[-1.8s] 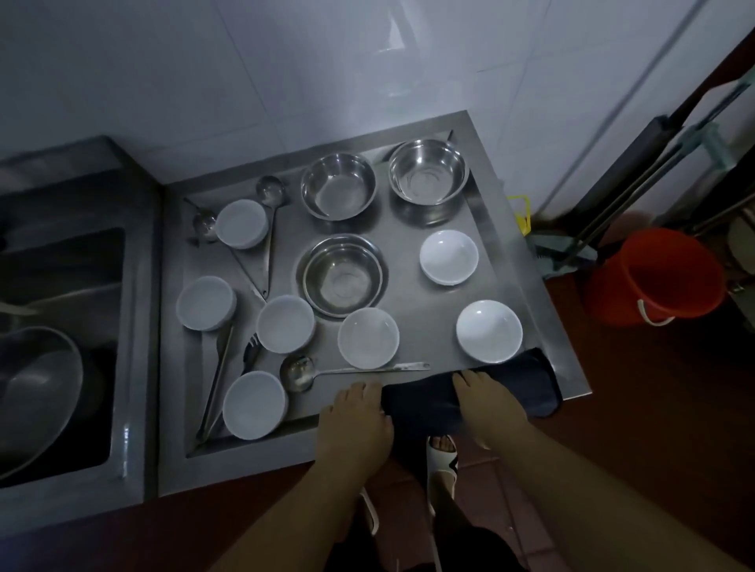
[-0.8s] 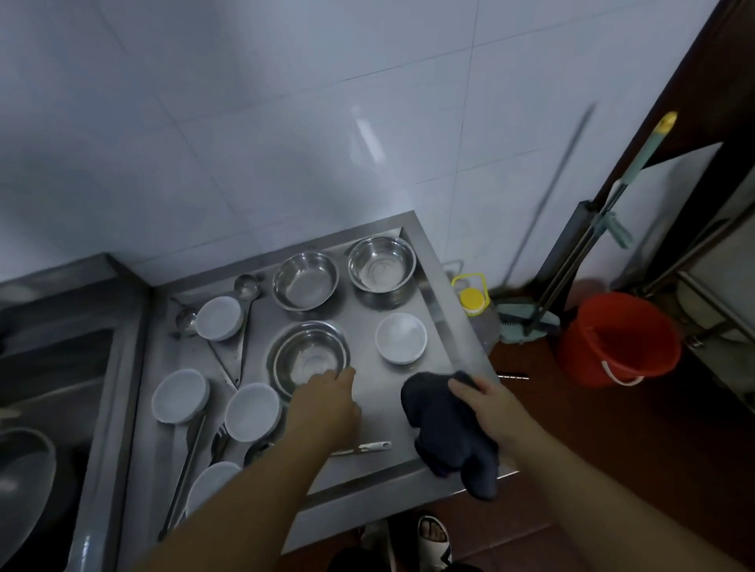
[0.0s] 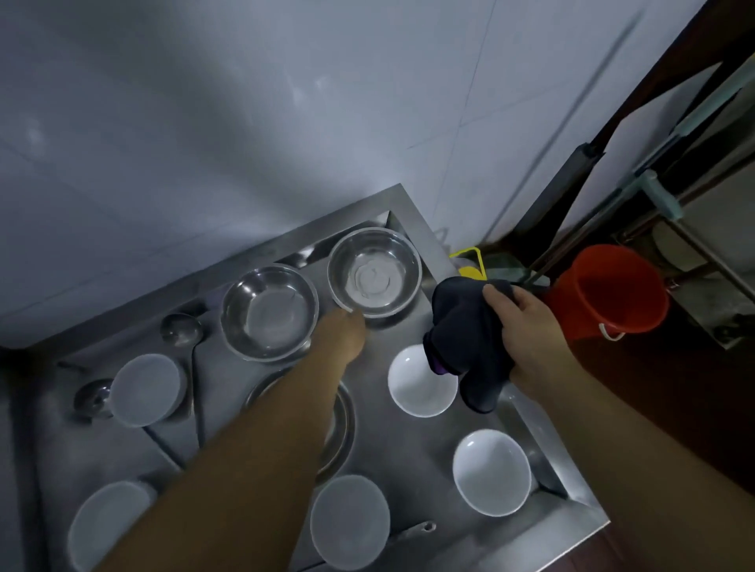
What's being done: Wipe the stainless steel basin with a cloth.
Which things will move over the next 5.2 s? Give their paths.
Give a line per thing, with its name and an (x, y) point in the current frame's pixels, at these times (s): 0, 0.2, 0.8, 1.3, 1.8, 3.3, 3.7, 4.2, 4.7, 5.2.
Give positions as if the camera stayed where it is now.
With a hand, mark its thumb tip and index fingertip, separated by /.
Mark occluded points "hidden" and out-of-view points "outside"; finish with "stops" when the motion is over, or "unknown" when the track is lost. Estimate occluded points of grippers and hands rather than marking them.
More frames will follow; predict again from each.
dark cloth: (470, 340) (461, 334) (461, 328) (544, 508) outside outside outside outside outside outside
stainless steel basin: (374, 272) (374, 273) (381, 292) (486, 385) (536, 461) (320, 564) outside (343, 534) (327, 442) outside
left hand: (351, 312)/(354, 326) (359, 306)/(359, 318) (360, 314)/(354, 316) (463, 474)/(437, 403) outside/(492, 559) outside outside outside outside/(206, 563) outside
right hand: (488, 282)/(480, 286) (480, 282)/(473, 283) (480, 273)/(468, 281) (474, 440)/(430, 425) (445, 440)/(452, 381) outside (289, 451)/(312, 447) (430, 383)/(298, 457) (469, 456)/(331, 462) (415, 501)/outside

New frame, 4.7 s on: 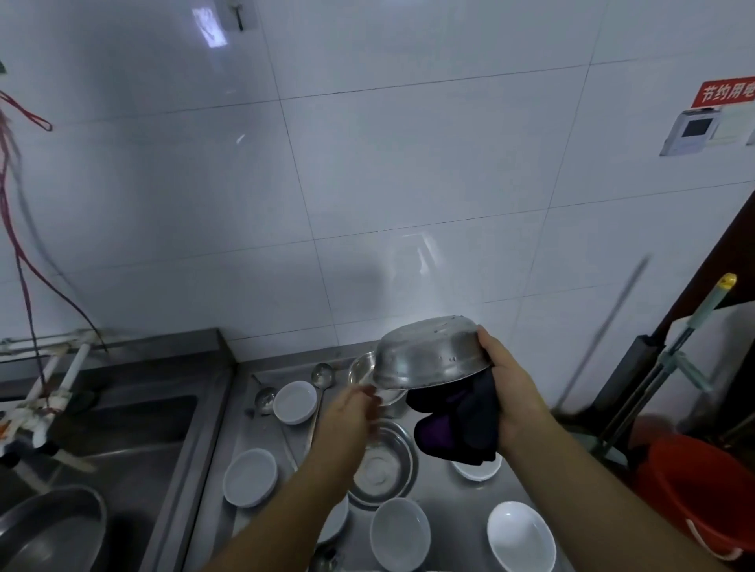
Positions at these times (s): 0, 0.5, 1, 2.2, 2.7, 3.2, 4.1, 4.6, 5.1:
dark cloth: (458, 419) (450, 465) (418, 357) (404, 396) (412, 369) (447, 369) (462, 408) (521, 423) (564, 426)
stainless steel basin: (432, 351) (381, 356) (394, 348) (392, 321) (392, 346) (416, 361) (416, 346) (458, 368) (493, 384)
left hand: (367, 398)/(375, 393) (340, 342)/(359, 338) (375, 348)/(403, 348) (372, 316)/(393, 300) (378, 334)/(406, 330) (398, 353)/(429, 359) (431, 376)/(439, 356) (401, 374)/(414, 364) (442, 393)/(444, 385)
right hand: (474, 327)/(436, 343) (458, 385)/(433, 410) (410, 369)/(392, 369) (414, 348)/(382, 350) (413, 322)/(403, 303) (432, 312)/(416, 331) (461, 343)/(441, 357) (509, 371)/(500, 366) (550, 383)/(552, 379)

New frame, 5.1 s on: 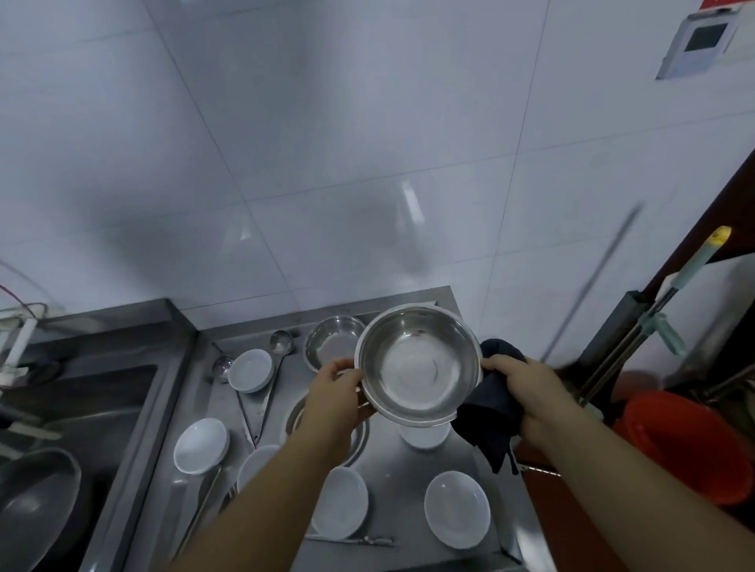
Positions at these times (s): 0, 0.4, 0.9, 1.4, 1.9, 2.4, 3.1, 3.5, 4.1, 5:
dark cloth: (491, 409) (472, 375) (451, 362) (447, 362) (455, 366) (409, 371) (370, 378) (366, 386) (331, 382) (243, 403)
stainless steel basin: (418, 364) (417, 345) (410, 334) stops
stainless steel basin: (335, 343) (335, 343) (335, 343) (335, 343) (335, 343) (335, 343) (335, 344) (323, 360) (314, 368) (228, 350)
left hand: (361, 375)/(364, 366) (377, 360)/(377, 356) (379, 341)/(377, 338) (375, 337)/(374, 343) (364, 346)/(364, 347) (321, 376)/(322, 374) (319, 365)/(323, 376) (304, 380)/(310, 382) (287, 405)/(299, 383) (194, 410)/(157, 345)
right hand: (478, 364)/(488, 356) (458, 343)/(468, 339) (448, 335)/(453, 337) (446, 337)/(451, 341) (451, 338)/(456, 343) (403, 351)/(407, 353) (362, 359)/(369, 361) (350, 348)/(364, 352) (333, 347)/(323, 323) (222, 356)/(242, 348)

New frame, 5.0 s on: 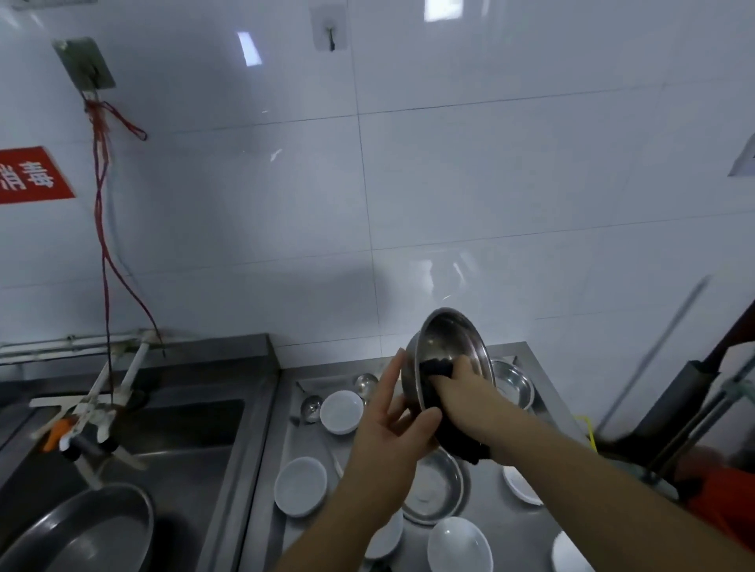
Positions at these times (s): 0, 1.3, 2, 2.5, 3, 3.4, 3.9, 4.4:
dark cloth: (449, 419) (513, 401) (499, 393) (542, 362) (529, 378) (502, 433) (473, 353) (497, 337)
stainless steel basin: (448, 366) (529, 367) (498, 332) (501, 334) (480, 319) (435, 336) (437, 326) (472, 374)
left hand: (436, 415)/(412, 353) (503, 391)/(483, 346) (494, 377)/(464, 320) (499, 393)/(477, 319) (414, 360)/(442, 367) (400, 324)/(413, 317) (435, 323)/(447, 310) (457, 335)/(479, 325)
right hand: (432, 372)/(438, 369) (499, 364)/(479, 332) (490, 349)/(485, 343) (551, 272)/(503, 304) (537, 302)/(504, 318) (508, 347)/(468, 373) (472, 324)/(466, 302) (482, 297)/(475, 292)

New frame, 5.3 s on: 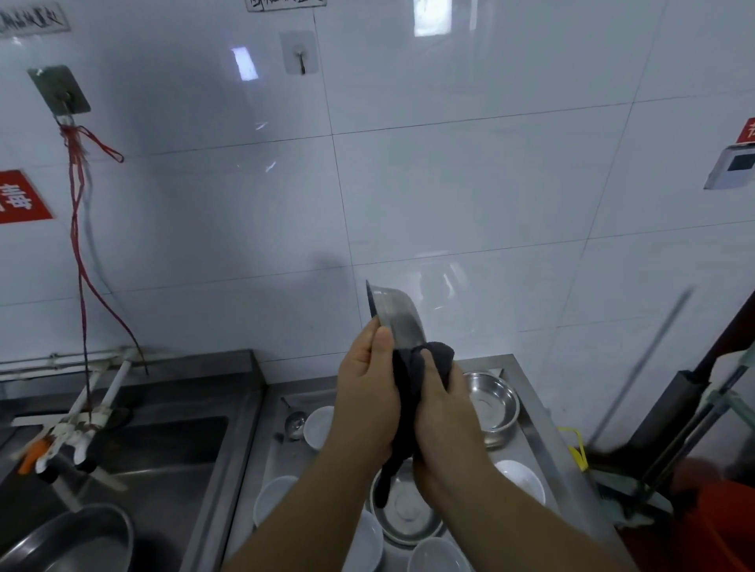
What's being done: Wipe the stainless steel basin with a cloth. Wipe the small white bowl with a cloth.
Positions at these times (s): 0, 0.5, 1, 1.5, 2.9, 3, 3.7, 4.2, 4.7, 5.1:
dark cloth: (413, 389) (452, 348) (445, 393) (473, 463) (700, 530) (668, 504) (546, 416) (532, 418) (537, 423) (549, 453)
stainless steel basin: (396, 330) (428, 370) (393, 350) (417, 401) (594, 472) (576, 456) (495, 394) (484, 397) stops
left hand: (383, 327)/(405, 312) (412, 349)/(434, 330) (423, 379)/(441, 385) (430, 461)/(448, 441) (535, 460)/(536, 457) (520, 448)/(521, 445) (462, 391)/(460, 391) (448, 393)/(450, 393) (447, 396)/(450, 394) (484, 448)/(478, 447)
right hand: (425, 351)/(423, 344) (449, 306)/(436, 298) (440, 353)/(425, 364) (467, 387)/(447, 402) (659, 477)/(665, 466) (641, 459)/(645, 451) (537, 394)/(540, 388) (524, 398)/(527, 395) (529, 403)/(537, 402) (540, 432)/(548, 432)

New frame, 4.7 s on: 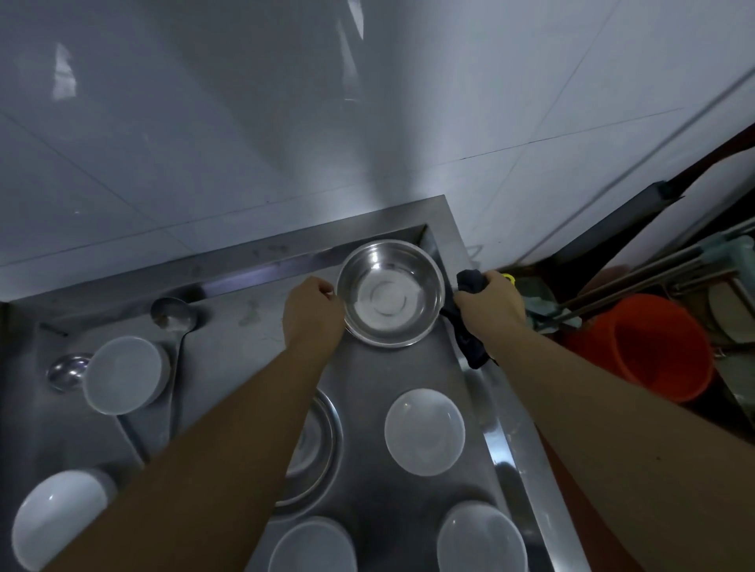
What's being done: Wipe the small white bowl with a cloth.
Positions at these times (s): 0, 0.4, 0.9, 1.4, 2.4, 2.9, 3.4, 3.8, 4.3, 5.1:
dark cloth: (467, 324) (479, 379) (491, 452) (504, 521) hidden hidden hidden hidden hidden hidden
small white bowl: (425, 432) (425, 432) (420, 432) (439, 486) hidden hidden hidden hidden hidden hidden
left hand: (327, 298)/(333, 292) (384, 381)/(376, 372) (395, 448)/(394, 438) (446, 531)/(450, 505) unknown
right hand: (460, 296)/(472, 289) (471, 347)/(483, 344) (480, 403)/(501, 399) (485, 523)/(512, 450) unknown

